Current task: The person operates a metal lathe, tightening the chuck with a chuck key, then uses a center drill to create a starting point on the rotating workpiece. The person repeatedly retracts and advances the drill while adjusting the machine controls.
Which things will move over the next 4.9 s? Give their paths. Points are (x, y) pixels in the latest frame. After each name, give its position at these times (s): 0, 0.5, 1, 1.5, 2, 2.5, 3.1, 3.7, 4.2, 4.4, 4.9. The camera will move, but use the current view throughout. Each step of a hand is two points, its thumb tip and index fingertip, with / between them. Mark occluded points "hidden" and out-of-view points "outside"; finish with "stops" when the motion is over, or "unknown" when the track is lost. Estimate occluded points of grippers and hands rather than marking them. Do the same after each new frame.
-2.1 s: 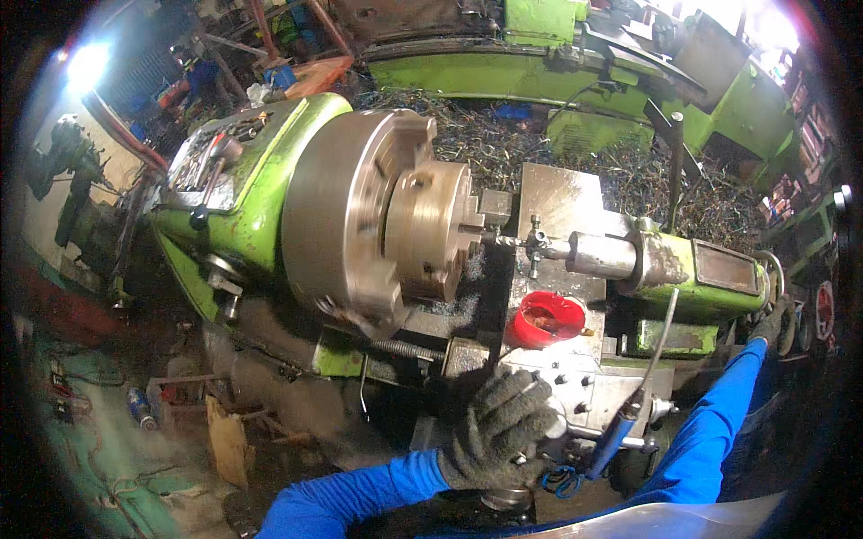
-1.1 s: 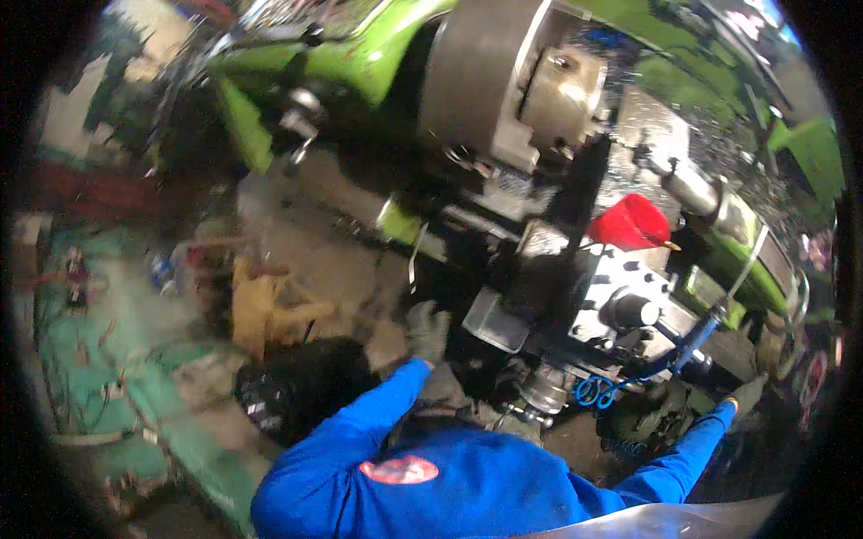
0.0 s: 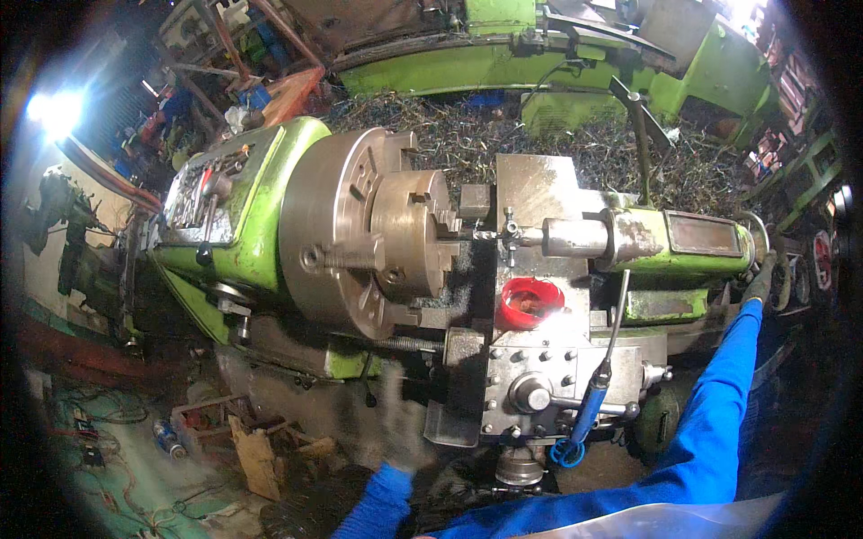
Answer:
left hand: (428, 407)/(417, 380) (533, 429)/(528, 384) (472, 456)/(453, 422) (391, 494)/(390, 487) (386, 489)/(386, 485) (390, 492)/(390, 488) outside/(425, 536) outside/(435, 535) (436, 536)/(430, 528) (434, 521)/(427, 517) (430, 491)/(424, 488)
right hand: (777, 253)/(761, 252) (776, 252)/(757, 251) (724, 328)/(730, 324) (704, 394)/(706, 388) (670, 410)/(675, 403) (658, 217)/(656, 204) (483, 193)/(480, 185) (469, 165)/(462, 156) (499, 153)/(492, 128) (523, 150)/(524, 118) (669, 293)/(660, 280)

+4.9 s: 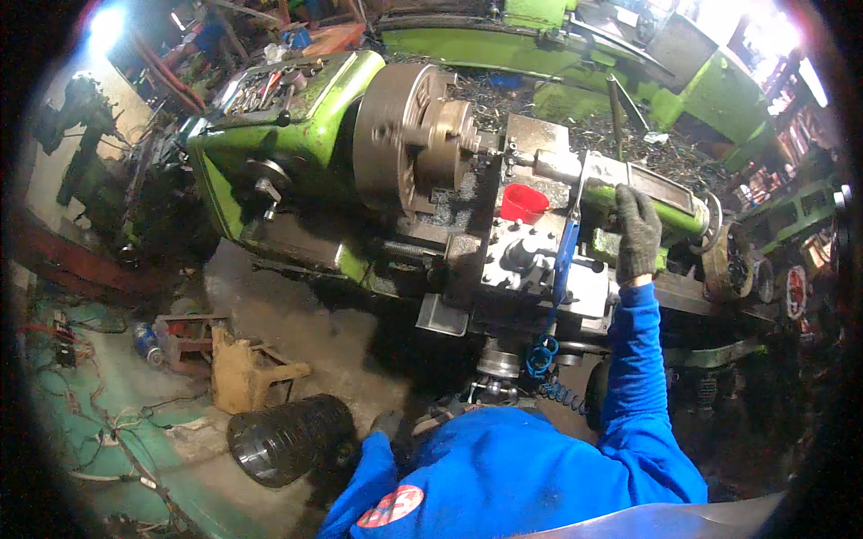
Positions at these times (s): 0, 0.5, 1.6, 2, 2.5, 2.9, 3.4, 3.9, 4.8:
small oil brush: (541, 208) (541, 208) (541, 208) (541, 208) (541, 208) (538, 212) (548, 206) (553, 205) (579, 171)
left hand: (401, 412)/(395, 411) (362, 306)/(370, 308) (411, 293)/(409, 289) (506, 215)/(512, 198) (505, 219)/(511, 208) (506, 219)/(511, 209) (509, 215)/(506, 207) (509, 220)/(508, 209) (514, 219)/(517, 206)
right hand: (623, 193)/(618, 189) (597, 240)/(599, 227) (595, 220)/(597, 214) (547, 219)/(548, 212) (575, 231)/(568, 210) (548, 224)/(545, 217) (567, 221)/(563, 207) (576, 206)/(577, 200) (600, 166)/(598, 161)

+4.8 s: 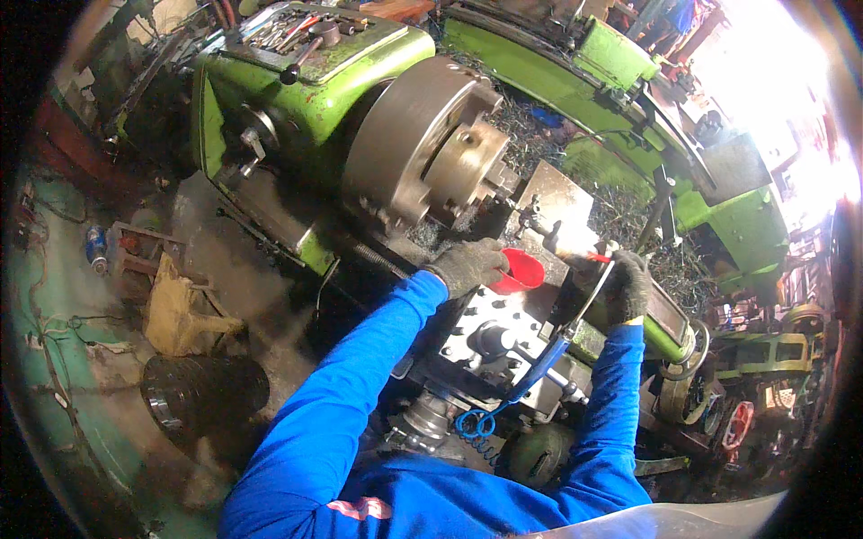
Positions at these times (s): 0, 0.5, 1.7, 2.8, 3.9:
small oil brush: (588, 257) (515, 198) (511, 203) hidden hidden
thin lathe control lever: (322, 287) (322, 287) (322, 294) (310, 272) (310, 272)
left hand: (498, 280)/(507, 265) (403, 314)/(402, 293) (330, 334)/(316, 325) (305, 405)/(298, 396) (328, 414)/(323, 405)
right hand: (611, 260)/(612, 253) (534, 193)/(536, 191) (528, 219)/(532, 213) (615, 344)/(625, 340) (570, 304)/(575, 289)

